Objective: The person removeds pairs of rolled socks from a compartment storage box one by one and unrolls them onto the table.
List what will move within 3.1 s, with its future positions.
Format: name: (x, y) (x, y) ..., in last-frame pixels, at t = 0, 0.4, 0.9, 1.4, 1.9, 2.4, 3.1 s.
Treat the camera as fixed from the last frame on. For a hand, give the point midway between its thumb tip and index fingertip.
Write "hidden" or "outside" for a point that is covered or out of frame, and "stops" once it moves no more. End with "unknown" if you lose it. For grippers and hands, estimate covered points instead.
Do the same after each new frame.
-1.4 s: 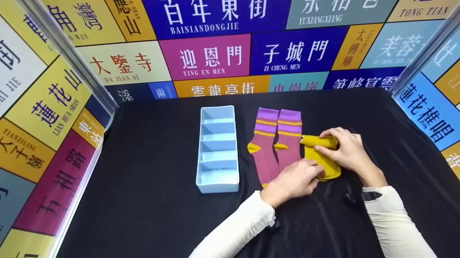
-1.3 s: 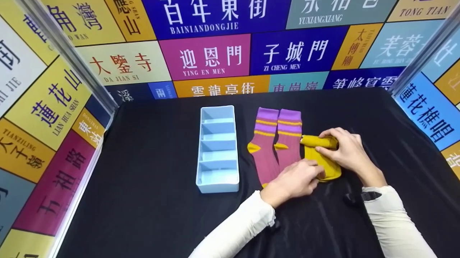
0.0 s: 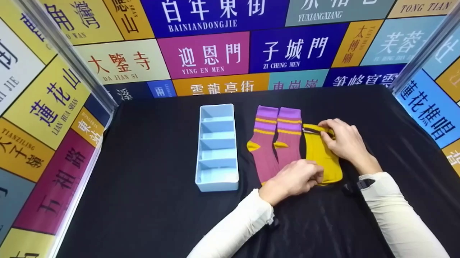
right hand: (325, 126) (323, 125) (323, 121) (328, 114) (331, 117) (331, 114) (337, 121)

